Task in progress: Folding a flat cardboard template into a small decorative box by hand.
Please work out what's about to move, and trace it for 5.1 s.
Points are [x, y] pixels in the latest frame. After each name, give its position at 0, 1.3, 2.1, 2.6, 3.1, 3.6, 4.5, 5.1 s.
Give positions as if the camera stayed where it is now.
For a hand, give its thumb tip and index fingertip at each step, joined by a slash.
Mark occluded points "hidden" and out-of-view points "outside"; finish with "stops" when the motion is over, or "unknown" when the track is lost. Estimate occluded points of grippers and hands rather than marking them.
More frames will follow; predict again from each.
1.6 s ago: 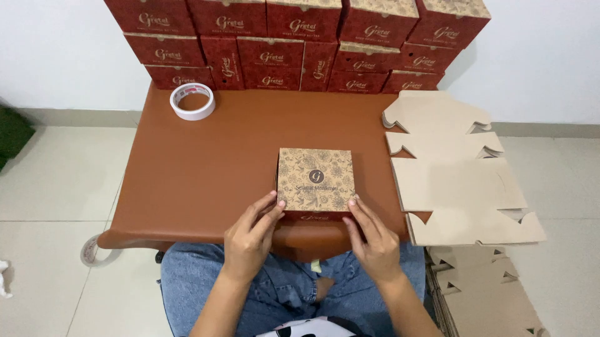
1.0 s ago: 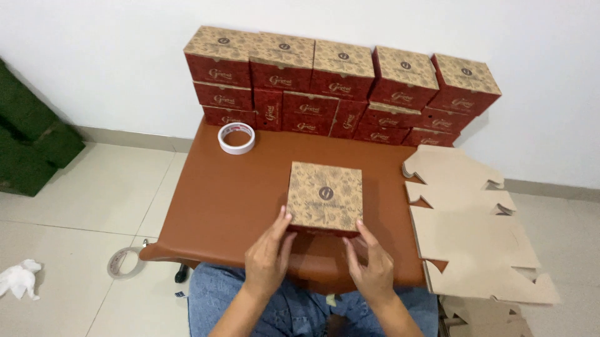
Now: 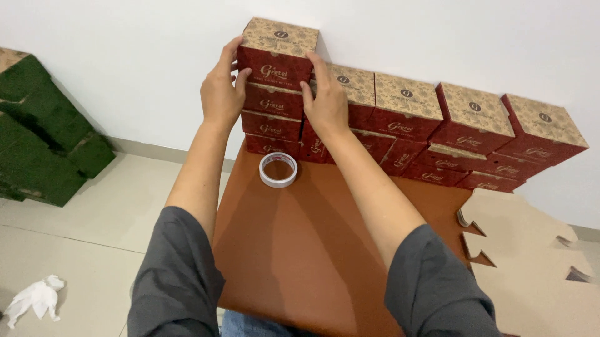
assembled red box with floral tan lid: [277, 52] [291, 84] stops
die-cut cardboard box template with red printed side: [534, 267] [534, 267] [540, 299] [535, 294] [531, 275] [451, 278] [371, 244] [369, 244]
left hand: [246, 72]/[241, 39] [381, 297]/[384, 266] [386, 298]/[386, 270] [387, 301]/[386, 272] [388, 302]/[386, 273] outside/[374, 286] [335, 301]/[328, 279] [327, 296]/[329, 275]
right hand: [305, 82]/[309, 52] [399, 317]/[397, 283] outside outside outside outside [412, 309]/[422, 283] [360, 330]/[377, 286]

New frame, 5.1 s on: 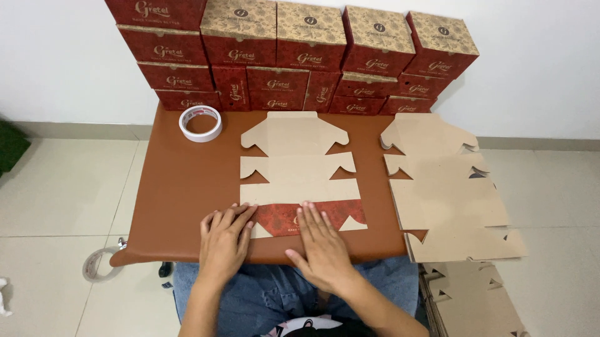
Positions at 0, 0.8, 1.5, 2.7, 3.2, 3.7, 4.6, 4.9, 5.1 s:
die-cut cardboard box template with red printed side: [298, 176] [302, 177] [302, 200] [299, 204] [304, 205] [311, 219] [304, 202] stops
left hand: [251, 224]/[253, 207] [278, 256]/[258, 205] [241, 217]/[236, 226] [240, 217]/[244, 197] [263, 199]/[244, 160] [253, 242]/[262, 231] [252, 201]/[253, 190] [248, 203]/[248, 185] [249, 202]/[247, 186]
right hand: [288, 248]/[301, 208] [332, 239]/[341, 203] [362, 215]/[372, 188] [266, 235]/[265, 201] [341, 202]/[351, 166] [371, 229]/[354, 220] [302, 210]/[315, 182] [251, 223]/[258, 187] [271, 220]/[278, 189]

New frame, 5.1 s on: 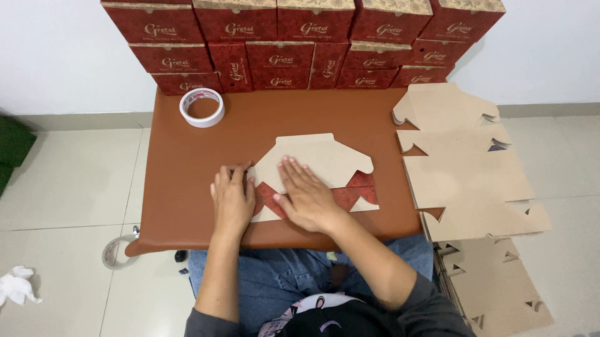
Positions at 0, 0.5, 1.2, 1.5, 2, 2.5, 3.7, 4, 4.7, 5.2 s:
die-cut cardboard box template with red printed side: [311, 178] [310, 179] [309, 178] [309, 177] [308, 178] [311, 180] [315, 172] [313, 164] [310, 163] [308, 159]
left hand: [253, 181]/[250, 165] [272, 182]/[254, 170] [304, 183]/[289, 160] [301, 158]/[290, 130] [295, 165]/[288, 145] [287, 171]/[272, 132] [274, 129]/[272, 134] [234, 156]/[233, 161] [234, 196]/[219, 167] [222, 171]/[191, 147]
right hand: [276, 198]/[281, 167] [350, 184]/[365, 157] [318, 180]/[323, 157] [331, 156]/[321, 134] [320, 160]/[317, 139] [283, 157]/[281, 145] [324, 212]/[312, 216] [384, 188]/[371, 193] [258, 222]/[249, 210] [276, 228]/[270, 219]

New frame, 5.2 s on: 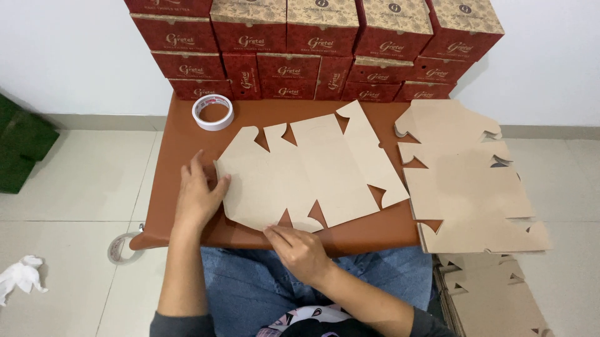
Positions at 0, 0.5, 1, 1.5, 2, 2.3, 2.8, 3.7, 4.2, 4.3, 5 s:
die-cut cardboard box template with red printed side: [309, 170] [333, 172] [330, 167] [330, 167] [332, 177] [334, 190] [305, 187] [305, 185] [297, 186] stops
left hand: [226, 179]/[198, 154] [306, 190]/[295, 157] [315, 205]/[310, 176] [294, 153]/[284, 132] [319, 261]/[296, 183] [272, 236]/[265, 196] [289, 235]/[279, 196] [299, 238]/[323, 220] [300, 213]/[302, 205] [300, 216]/[303, 209] [270, 217]/[274, 200]
right hand: [274, 237]/[269, 228] [317, 225]/[328, 187] [329, 197]/[331, 176] [329, 199]/[329, 179] [316, 209]/[321, 188] [294, 246]/[299, 196] [390, 226]/[381, 213] [357, 255]/[364, 218] [358, 225]/[348, 208] [351, 232]/[344, 209] [306, 245]/[300, 212]

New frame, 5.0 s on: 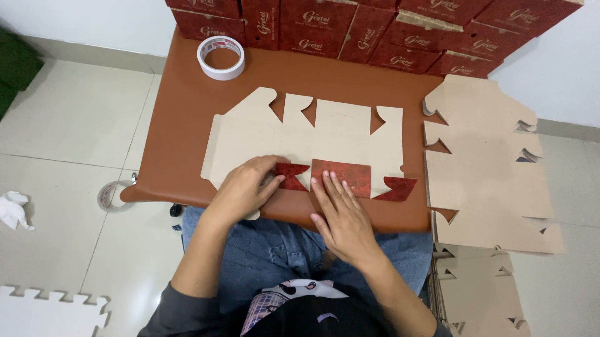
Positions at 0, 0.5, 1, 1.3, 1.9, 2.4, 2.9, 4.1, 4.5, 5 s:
die-cut cardboard box template with red printed side: [307, 150] [310, 152] [308, 152] [311, 144] [306, 145] [329, 141] [329, 149] [311, 142] [302, 140] [302, 138]
left hand: [279, 181]/[285, 163] [273, 176]/[277, 144] [230, 212]/[240, 173] [232, 170]/[236, 149] [224, 160]/[232, 149] [247, 139]/[253, 126] [231, 184]/[225, 159] [332, 216]/[324, 200] [327, 197]/[337, 169] [333, 201]/[325, 173]
right hand: [313, 215]/[311, 180] [278, 214]/[274, 182] [275, 208]/[272, 173] [270, 211]/[262, 177] [237, 217]/[222, 179] [380, 222]/[379, 200] [276, 243]/[293, 191] [357, 196]/[359, 175] [352, 194]/[340, 173] [324, 161]/[322, 138]

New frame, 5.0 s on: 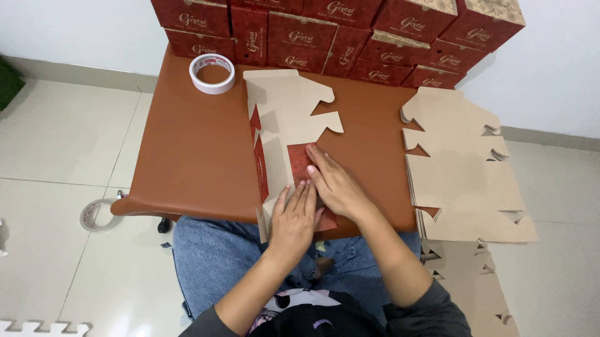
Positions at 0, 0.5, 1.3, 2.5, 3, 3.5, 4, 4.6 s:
die-cut cardboard box template with red printed side: [291, 150] [288, 149] [288, 149] [283, 152] [294, 155] [287, 173] [286, 173] [279, 173]
left hand: [322, 208]/[313, 182] [324, 204]/[315, 185] [325, 205]/[317, 186] [325, 206]/[315, 181] [265, 171]/[265, 172] [327, 191]/[331, 184] [326, 192]/[328, 190] [326, 195]/[329, 198]
right hand: [313, 170]/[310, 149] [312, 152]/[314, 136] [322, 120]/[318, 113] [336, 172]/[336, 137] [328, 224]/[323, 215] [386, 225]/[381, 201] [356, 195]/[352, 193] [347, 200]/[340, 201]

